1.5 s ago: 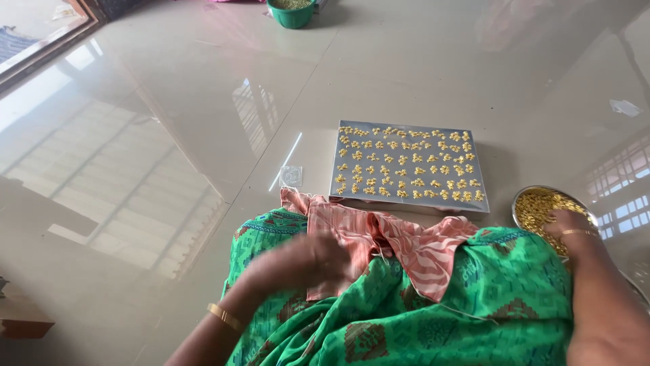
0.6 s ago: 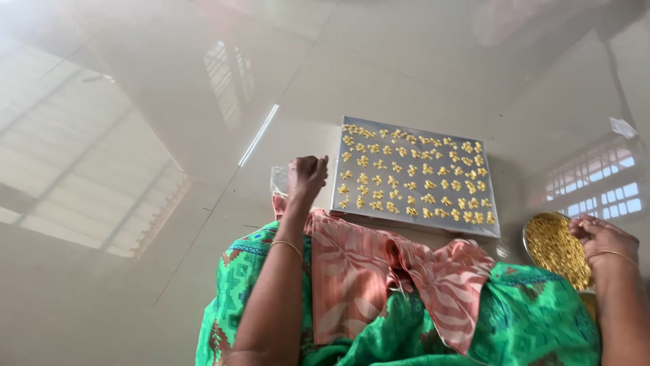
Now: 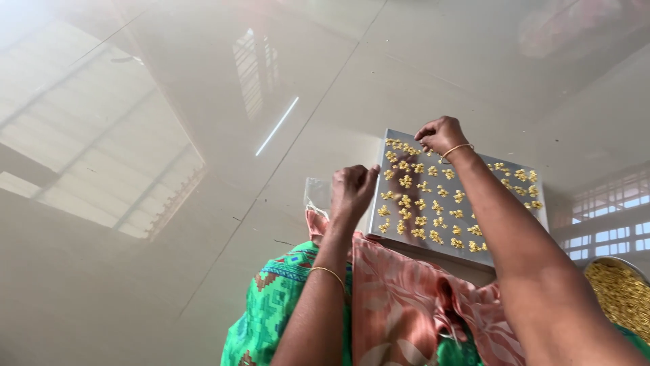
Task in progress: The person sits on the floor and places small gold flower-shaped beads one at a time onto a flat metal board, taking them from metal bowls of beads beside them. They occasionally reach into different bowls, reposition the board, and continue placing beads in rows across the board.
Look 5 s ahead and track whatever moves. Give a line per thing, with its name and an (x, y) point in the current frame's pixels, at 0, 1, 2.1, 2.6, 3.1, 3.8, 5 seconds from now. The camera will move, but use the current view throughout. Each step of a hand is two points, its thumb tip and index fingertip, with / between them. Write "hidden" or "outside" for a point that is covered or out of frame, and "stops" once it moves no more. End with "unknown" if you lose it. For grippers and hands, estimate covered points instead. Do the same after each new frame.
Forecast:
left hand: (375, 167)/(365, 187) (377, 167)/(367, 187) (379, 167)/(366, 187) (377, 166)/(365, 186) (363, 172)/(357, 190) (364, 189)/(351, 204) (391, 190)/(382, 194)
right hand: (420, 138)/(417, 135) (416, 124)/(414, 120) (400, 128)/(390, 124) (406, 128)/(401, 123) unknown

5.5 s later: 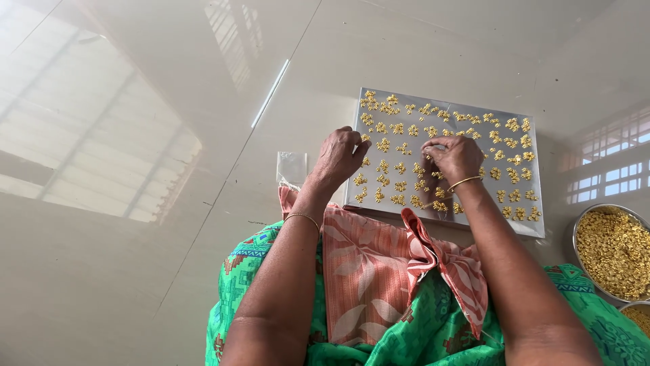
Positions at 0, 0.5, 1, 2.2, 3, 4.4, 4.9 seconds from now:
right hand: (422, 150)/(422, 146) (421, 137)/(424, 140) (425, 145)/(419, 143) (427, 135)/(417, 134) (413, 147)/(412, 142) (447, 149)/(443, 137) (437, 157)/(439, 147)

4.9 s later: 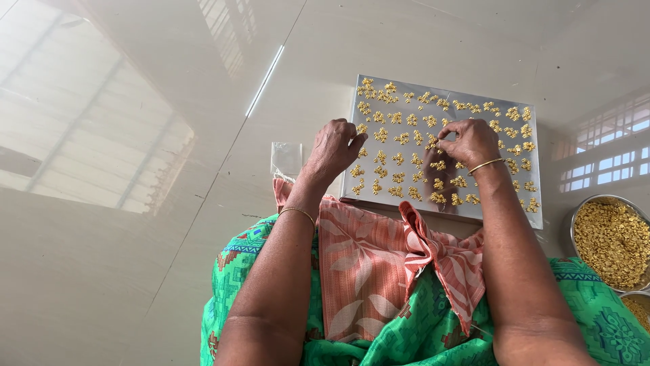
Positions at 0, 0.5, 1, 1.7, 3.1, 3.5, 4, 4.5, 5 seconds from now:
left hand: (364, 136)/(351, 143) (363, 135)/(351, 143) (363, 135)/(352, 141) (349, 175)/(337, 187) (431, 287)/(423, 285) (434, 285)/(421, 283) (432, 281)/(419, 278) (430, 277)/(426, 276) (430, 279)/(425, 279)
right hand: (439, 147)/(441, 136) (427, 150)/(439, 146) (491, 120)/(492, 122) (496, 205)/(488, 202) (592, 238)/(590, 237) (612, 232)/(608, 230) (565, 166)/(548, 152) (517, 155)/(494, 142) (500, 139)/(496, 136)

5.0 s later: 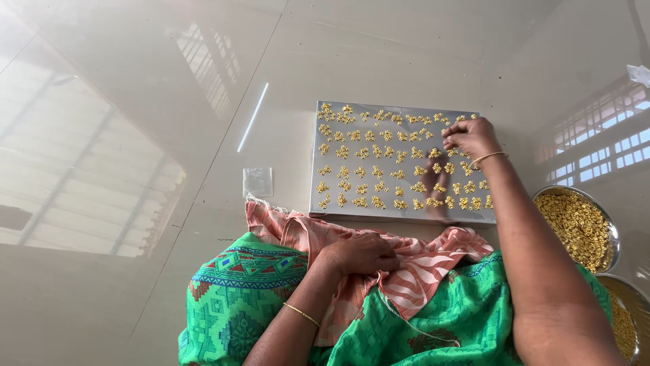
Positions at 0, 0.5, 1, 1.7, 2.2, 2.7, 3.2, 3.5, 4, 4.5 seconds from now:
left hand: (396, 267)/(393, 269) (396, 268)/(395, 268) (396, 269)/(396, 271) (396, 267)/(396, 269) (396, 269)/(398, 270) (395, 268)/(394, 270) (394, 269)/(394, 271) (392, 269)/(395, 270) (391, 265)/(389, 264) (385, 275)/(396, 268)
right hand: (449, 136)/(445, 134) (448, 138)/(440, 136) (443, 144)/(442, 137) (454, 129)/(453, 126) (446, 145)/(434, 145) (455, 142)/(439, 145) (456, 134)/(440, 137) (454, 135)/(434, 134) (564, 157)/(569, 161) (489, 210)/(485, 206)

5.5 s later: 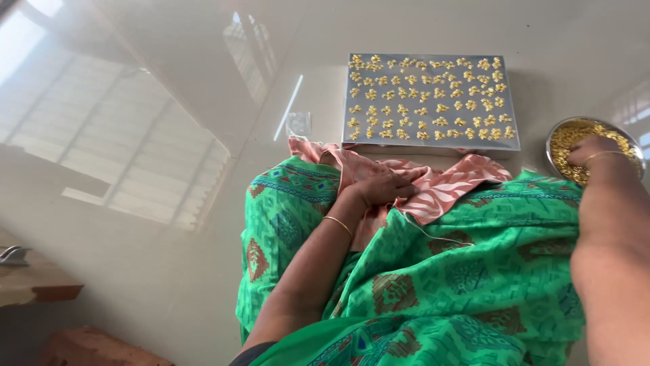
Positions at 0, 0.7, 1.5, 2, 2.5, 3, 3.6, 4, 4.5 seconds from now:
pinch of gold flower beads: hidden hidden (496, 97) (375, 91) (364, 101) (368, 95) (368, 93) (368, 104) (379, 88)
left hand: (410, 199)/(418, 195) (407, 194)/(417, 194) (355, 132)/(347, 126) (361, 132)/(354, 124) (364, 134)/(357, 121) (364, 133)/(356, 125) stops
right hand: (568, 164)/(575, 155) (573, 152)/(587, 141) (509, 92)/(504, 85) (381, 91)/(369, 89) (371, 98)/(358, 99) (374, 91)/(362, 88) (374, 92)/(363, 88) (371, 101)/(364, 97) (381, 89)/(377, 84)

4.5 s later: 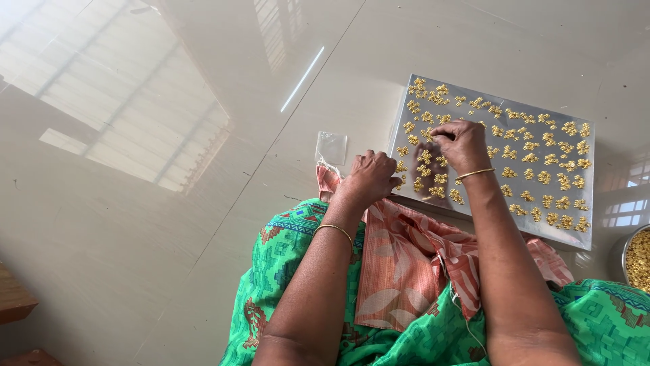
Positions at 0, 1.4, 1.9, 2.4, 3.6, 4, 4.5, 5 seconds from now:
pink leaf-patterned cloth: (422, 259) (422, 259) (422, 259) (422, 259) (422, 259) (435, 252) (435, 244) (452, 257)
left hand: (400, 182)/(391, 171) (399, 184)/(391, 172) (400, 185)/(390, 174) (401, 183)/(391, 171) (469, 283)/(477, 266) (458, 291)/(472, 279) (462, 286)/(486, 271) (358, 148)/(345, 144)
right hand: (433, 138)/(429, 131) (418, 150)/(419, 149) (416, 144)/(415, 134) (423, 140)/(420, 132) (529, 279)/(528, 264) (491, 289)/(485, 278) (494, 276)/(491, 265) (513, 289)/(495, 275)

